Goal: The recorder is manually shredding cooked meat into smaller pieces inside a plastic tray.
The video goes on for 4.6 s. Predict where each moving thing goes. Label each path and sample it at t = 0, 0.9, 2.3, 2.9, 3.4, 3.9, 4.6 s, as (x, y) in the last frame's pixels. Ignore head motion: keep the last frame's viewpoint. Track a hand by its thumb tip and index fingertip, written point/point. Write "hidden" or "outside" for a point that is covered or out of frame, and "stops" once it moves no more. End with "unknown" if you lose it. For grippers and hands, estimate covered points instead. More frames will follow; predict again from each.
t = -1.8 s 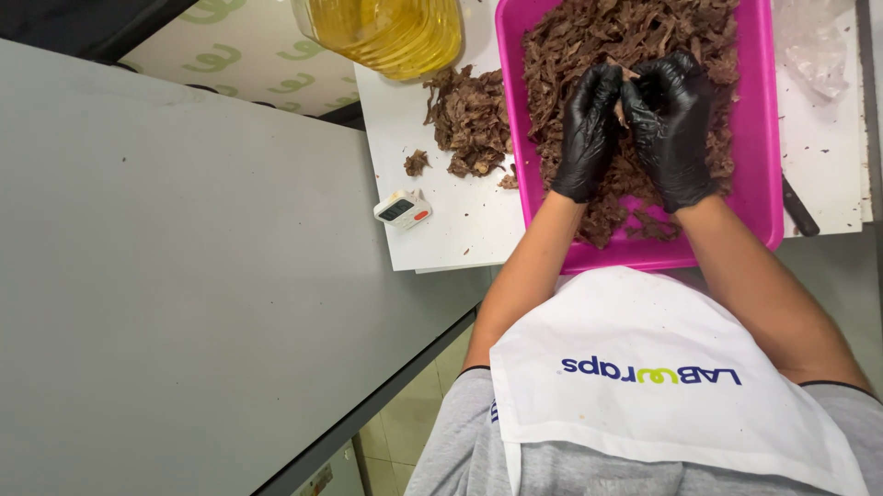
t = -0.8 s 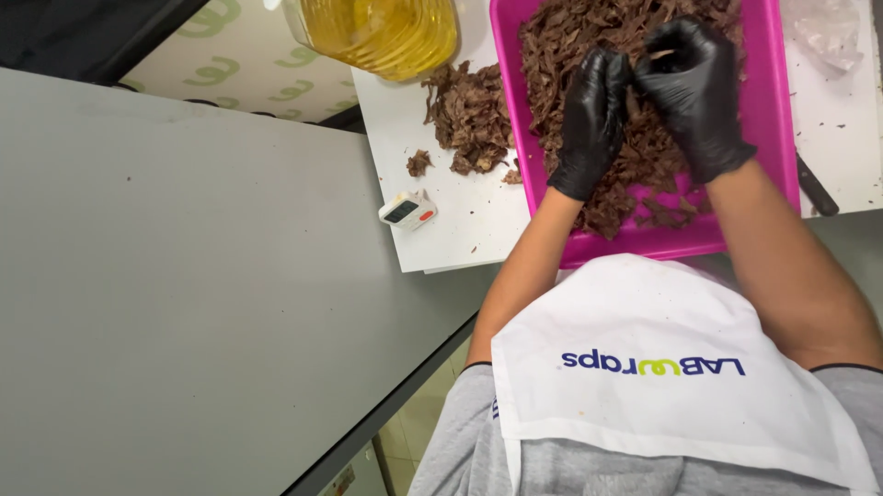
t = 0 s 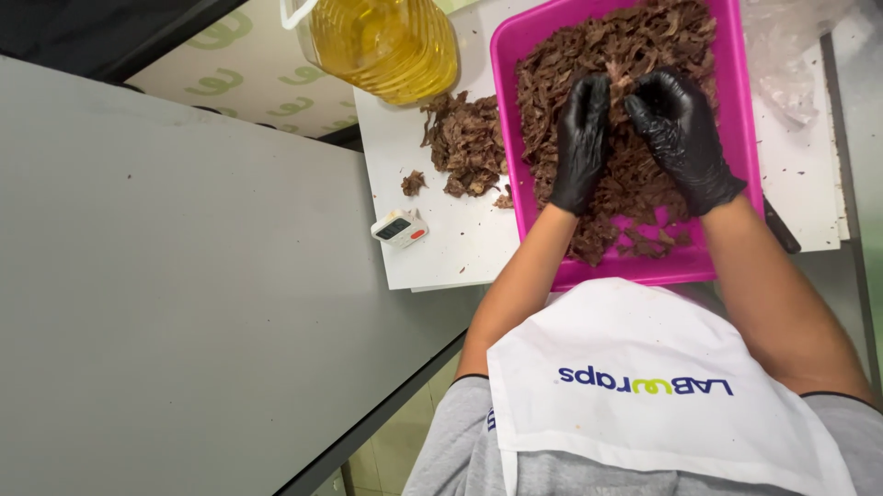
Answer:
small piece of cooked meat: (620, 80) (610, 87) (626, 128) (586, 94) (581, 119) (603, 102) (598, 98)
left hand: (603, 91)/(609, 77) (590, 103)/(587, 91) (536, 86)/(549, 79) (587, 107)/(590, 89) (585, 125)/(581, 110) (610, 124)/(600, 101) (598, 111)/(599, 90)
right hand: (629, 99)/(632, 97) (630, 103)/(630, 86) (641, 118)/(637, 116) (593, 115)/(601, 99) (632, 86)/(630, 77) (617, 120)/(622, 117) (618, 96)/(620, 88)

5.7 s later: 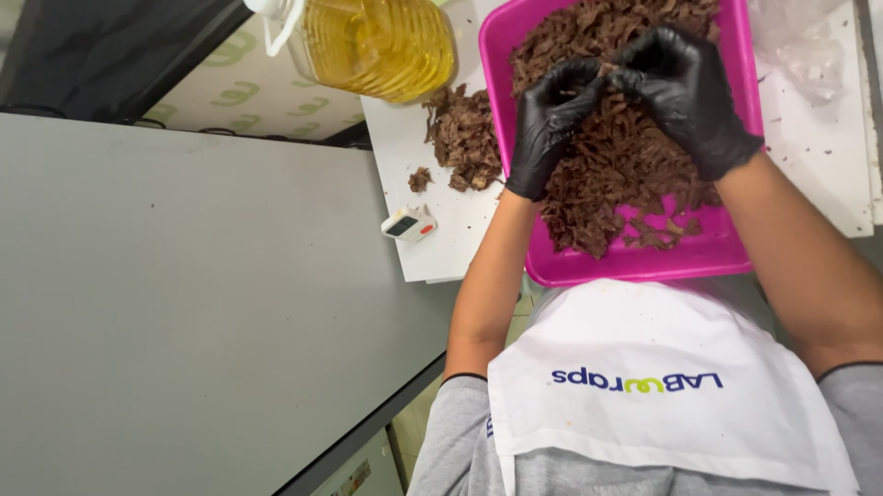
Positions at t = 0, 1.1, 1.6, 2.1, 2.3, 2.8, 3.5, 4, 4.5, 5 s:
small piece of cooked meat: (607, 69) (614, 64) (607, 66) (617, 75) (620, 79) (629, 87) hidden hidden hidden hidden
fatty piece of cooked meat: hidden hidden hidden hidden hidden hidden hidden (627, 108) (635, 124) (645, 128)
left hand: (576, 86)/(586, 69) (591, 81)/(593, 63) (601, 77)/(595, 62) (589, 91)/(590, 91) (605, 94)/(607, 77) (619, 105)/(615, 88) (544, 104)/(542, 84) (628, 148)/(630, 116) (599, 101)/(632, 93) (600, 120)/(602, 109)
right hand: (635, 70)/(629, 60) (663, 58)/(626, 64) (623, 67)/(622, 63) (636, 51)/(648, 52) (628, 74)/(632, 58) (622, 105)/(620, 102) (576, 234)/(574, 226) (633, 125)/(646, 97) (683, 93)/(645, 119) (683, 118)/(663, 108)

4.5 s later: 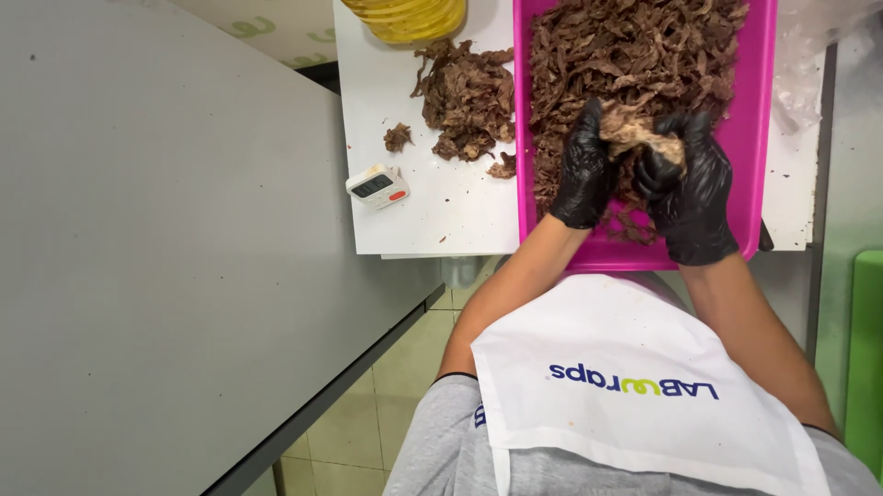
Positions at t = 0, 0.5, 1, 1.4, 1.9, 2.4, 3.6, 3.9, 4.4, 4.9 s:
fatty piece of cooked meat: (640, 135) (658, 141) (649, 142) (613, 133) hidden hidden (416, 138) stops
pale fatty chunk of meat: hidden hidden hidden hidden hidden (635, 143) (593, 108) (634, 124) (625, 131) (589, 112)
left hand: (594, 104)/(622, 105) (609, 123)/(609, 113) (649, 155)/(653, 141) (599, 140)/(606, 122) (457, 118)/(461, 95) (610, 111)/(641, 110) (581, 120)/(572, 92) (621, 144)/(619, 105) (612, 152)/(607, 125) (591, 132)/(579, 115)
right hand: (709, 115)/(662, 132) (691, 140)/(672, 126) (688, 135)/(699, 127) (689, 125)/(673, 117) (649, 147)/(633, 143) (627, 154)/(638, 113) (693, 131)/(690, 116) (639, 138)/(643, 105) (639, 145)/(642, 137) (691, 165)/(687, 162)

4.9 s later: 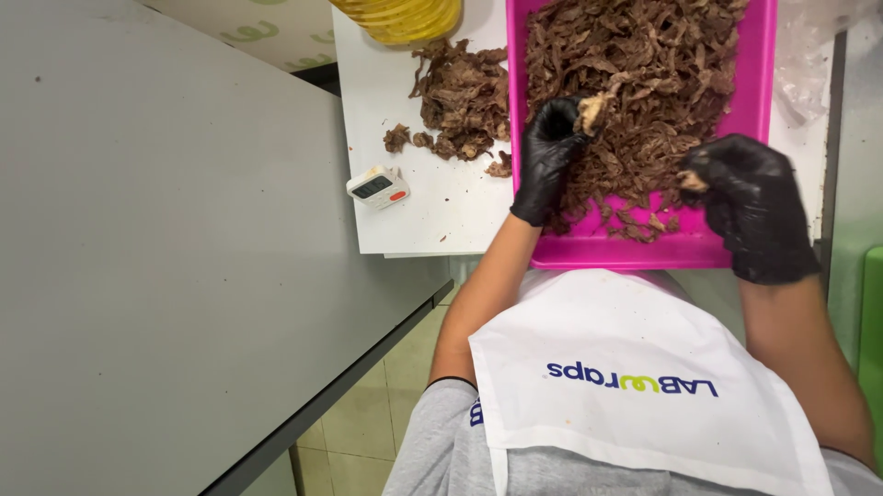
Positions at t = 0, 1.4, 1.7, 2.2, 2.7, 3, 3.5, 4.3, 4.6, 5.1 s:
pale fatty chunk of meat: (592, 112) (602, 133) (611, 141) (619, 144) hidden hidden hidden hidden hidden hidden
brown piece of cooked meat: hidden hidden hidden hidden hidden hidden hidden (662, 111) (718, 84) (661, 104)
left hand: (595, 132)/(582, 115) (592, 153)/(587, 125) (603, 163)/(600, 133) (606, 167)/(607, 141) (608, 176)/(605, 148) (608, 181)/(605, 160) (613, 156)/(606, 126) (638, 127)/(650, 110) (600, 111)/(623, 100) (632, 115)/(637, 90)
right hand: (697, 163)/(693, 160) (708, 104)/(707, 107) (622, 138)/(616, 120) (644, 142)/(647, 139) (547, 92)/(538, 89) (429, 94)/(420, 92) (566, 67)/(553, 48) (671, 114)/(672, 97) (740, 87)/(722, 81) (673, 117)/(678, 99)

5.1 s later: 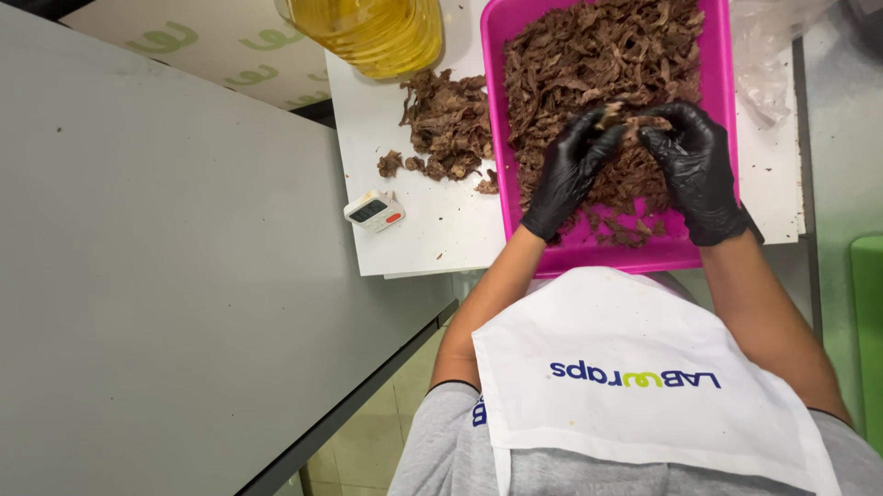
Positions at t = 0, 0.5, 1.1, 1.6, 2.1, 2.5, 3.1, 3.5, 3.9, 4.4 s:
brown piece of cooked meat: (632, 120) (630, 117) (638, 147) (625, 122) (612, 138) (575, 127) hidden hidden hidden hidden
brown chunk of cooked meat: hidden hidden hidden hidden hidden hidden (576, 150) (602, 129) (624, 135) (623, 152)
left hand: (606, 131)/(610, 108) (612, 132)/(612, 109) (571, 109)/(559, 70) (612, 144)/(608, 108) (614, 152)/(612, 127) (580, 131)/(588, 128) (560, 114)/(587, 132) (590, 158)/(595, 134) (610, 153)/(614, 136) (604, 152)/(604, 135)
right hand: (642, 131)/(646, 114) (633, 130)/(644, 121) (652, 144)/(649, 128) (633, 125)/(642, 103) (624, 141)/(627, 124) (633, 142)/(622, 124) (637, 141)/(627, 130) (611, 166)/(617, 138) (627, 160)/(629, 143) (637, 148)/(633, 145)

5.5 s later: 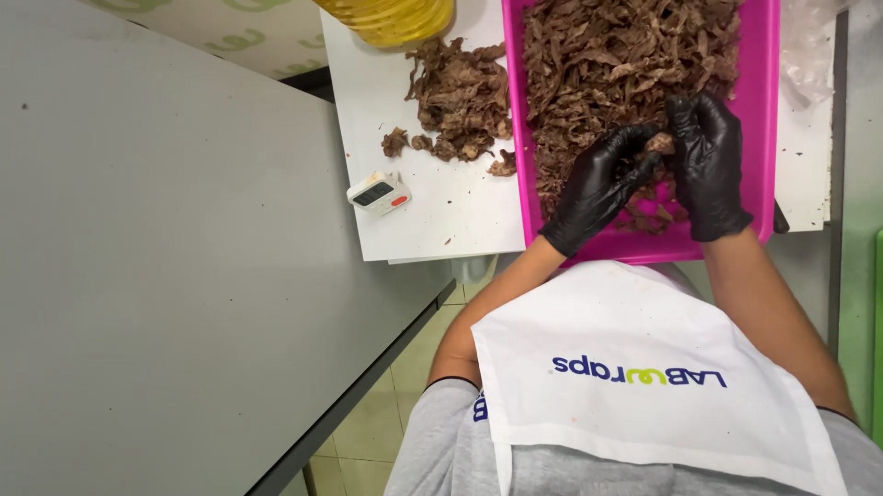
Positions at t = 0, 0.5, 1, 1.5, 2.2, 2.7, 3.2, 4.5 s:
brown chunk of cooked meat: (660, 143) (659, 140) (637, 143) (603, 168) (634, 146) (650, 134) (619, 157) (676, 150)
left hand: (652, 164)/(654, 136) (643, 149)/(645, 131) (618, 152)/(622, 127) (609, 179)/(607, 151) (617, 166)/(620, 151) (634, 151)/(640, 125) (622, 164)/(624, 144) (653, 168)/(658, 148)
right hand: (673, 104)/(669, 127) (675, 102)/(655, 136) (637, 155)/(651, 137) (747, 68)/(745, 79) (647, 154)/(656, 145) (665, 143)/(665, 140) (695, 127)/(696, 129) (749, 140)/(748, 124)

